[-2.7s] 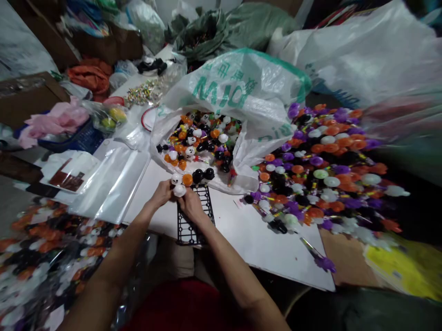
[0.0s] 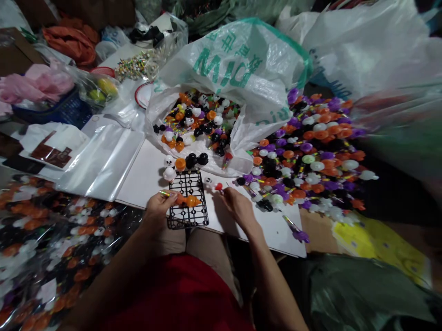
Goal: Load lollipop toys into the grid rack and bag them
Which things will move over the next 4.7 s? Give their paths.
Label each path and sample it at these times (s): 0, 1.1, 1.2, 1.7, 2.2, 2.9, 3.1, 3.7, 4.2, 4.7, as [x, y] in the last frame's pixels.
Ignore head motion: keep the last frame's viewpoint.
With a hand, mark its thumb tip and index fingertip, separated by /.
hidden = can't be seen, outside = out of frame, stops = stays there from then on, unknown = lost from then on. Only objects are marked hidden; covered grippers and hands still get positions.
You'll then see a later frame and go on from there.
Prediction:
orange pumpkin lollipop toy: [190, 200] [177, 172] hidden hidden hidden hidden hidden hidden hidden hidden
white skull lollipop toy with red bow: [211, 183] [230, 179] [230, 179] [224, 179] [181, 180] [159, 171] stops
small red-trimmed lollipop toy: [227, 158] [227, 158] [227, 158] [227, 158] [227, 158] [222, 154] [198, 175] hidden hidden hidden
black ball lollipop toy with purple bow: hidden hidden hidden hidden hidden hidden hidden hidden [208, 135] [176, 170]
left hand: [177, 194]/[177, 195] [182, 178]/[181, 164] [180, 177]/[180, 169] [178, 171]/[181, 169] [176, 172]/[178, 168] [184, 175]/[180, 157] [182, 180]/[182, 166] [179, 165]/[180, 162] [172, 162]/[173, 160] [171, 161]/[172, 158]
right hand: [219, 195]/[220, 196] [179, 181]/[175, 172] [179, 180]/[175, 170] [238, 190]/[239, 190] [182, 185]/[178, 180] [221, 161]/[218, 163] [202, 174]/[199, 172] [195, 165]/[189, 161] [213, 139]/[210, 137] [176, 176]/[172, 172]

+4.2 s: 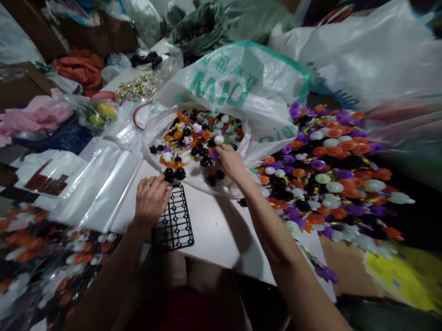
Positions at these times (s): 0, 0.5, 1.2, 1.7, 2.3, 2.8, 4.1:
black ball lollipop toy with purple bow: [207, 161] [174, 199] [170, 189] stops
white lollipop toy with purple bow: hidden hidden hidden hidden [143, 240] [197, 205] hidden
orange pumpkin lollipop toy: hidden hidden hidden [188, 176] [193, 206] [224, 192] [204, 199]
left hand: [169, 190]/[171, 188] [167, 190]/[169, 185] [174, 194]/[166, 183] [172, 149]/[176, 150] [160, 236]/[159, 230] [208, 227]/[200, 225] [175, 190]/[179, 186]
right hand: [213, 162]/[210, 159] [175, 203]/[171, 198] [186, 161]/[183, 161] [190, 161]/[187, 160] [204, 200]/[200, 199] [238, 210]/[237, 205] [204, 210]/[203, 206]

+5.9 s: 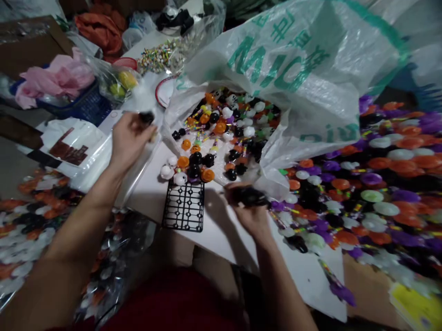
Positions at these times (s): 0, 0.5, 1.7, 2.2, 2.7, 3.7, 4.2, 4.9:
white lollipop toy with black bow: [144, 110] [157, 191] [176, 199] hidden hidden hidden hidden hidden
black ball lollipop toy: [219, 183] [202, 211] [187, 199] hidden hidden hidden hidden hidden
black ball lollipop toy: hidden hidden hidden [236, 158] [209, 205] [196, 200] [189, 197] hidden
black ball lollipop toy: hidden hidden hidden hidden [255, 186] [255, 186] [255, 186] [239, 165]
left hand: [160, 135]/[158, 131] [169, 191]/[166, 188] [188, 201]/[184, 180] [185, 187]/[183, 172] [181, 186]/[186, 161] [193, 191]/[195, 174] [199, 195]/[198, 177] [197, 184]/[197, 180]

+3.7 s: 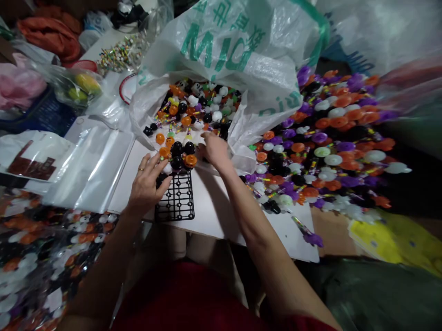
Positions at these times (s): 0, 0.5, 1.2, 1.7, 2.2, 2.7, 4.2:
black plastic grid rack: [175, 195] [175, 195] [175, 195] [175, 195] [175, 195] [175, 195] [161, 183]
black ball lollipop toy: [214, 155] [214, 155] [210, 146] [189, 170] [170, 172] hidden hidden
left hand: [170, 177]/[169, 161] [176, 180]/[172, 162] [173, 170]/[174, 167] [171, 168]/[171, 164] [163, 164]/[166, 160] [184, 173]/[184, 163] [172, 161]/[174, 157]
right hand: [204, 146]/[202, 144] [188, 180]/[188, 179] [217, 140]/[213, 141] [177, 176]/[177, 175] [176, 178]/[174, 172] [204, 160]/[200, 163] unknown

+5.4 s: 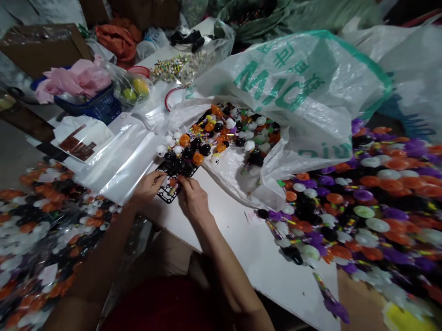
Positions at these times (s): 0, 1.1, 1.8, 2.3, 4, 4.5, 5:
black plastic grid rack: [173, 182] [195, 222] [195, 216] [198, 213] stops
white ghost lollipop toy with red bow: [171, 183] [196, 240] [197, 243] [229, 216] [229, 198] stops
white ball lollipop toy with dark bow: hidden hidden hidden hidden [149, 166] [172, 191] [188, 196]
orange pumpkin lollipop toy: hidden hidden hidden hidden [255, 247] [208, 238] [225, 230]
left hand: [166, 177]/[168, 176] [215, 219]/[221, 209] [213, 210]/[215, 207] [212, 205]/[219, 201] [158, 180]/[165, 180] [181, 198]/[178, 197] [186, 199]/[182, 199]
right hand: [184, 188]/[179, 180] [213, 220]/[207, 210] [201, 227]/[196, 223] [209, 207]/[208, 207] [231, 231]/[236, 229] [200, 235]/[198, 228] [211, 225]/[211, 221]

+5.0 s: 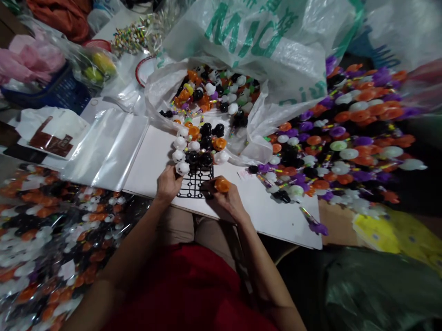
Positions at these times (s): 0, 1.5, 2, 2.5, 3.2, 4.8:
orange pumpkin lollipop toy: [221, 185] [196, 166] stops
black ball lollipop toy: hidden hidden hidden [148, 153] [190, 190] [199, 166]
black ball lollipop toy: hidden [250, 113] [241, 114] [226, 174] [209, 169] [221, 154]
left hand: [181, 171]/[177, 172] [187, 141]/[182, 124] [183, 101]/[182, 101] [160, 173]/[155, 171] [191, 197]/[188, 195] [192, 108]/[189, 119]
right hand: [208, 187]/[208, 185] [209, 172]/[204, 172] [232, 132]/[236, 123] [204, 176]/[204, 175] [204, 175]/[201, 170] [214, 166]/[212, 167]

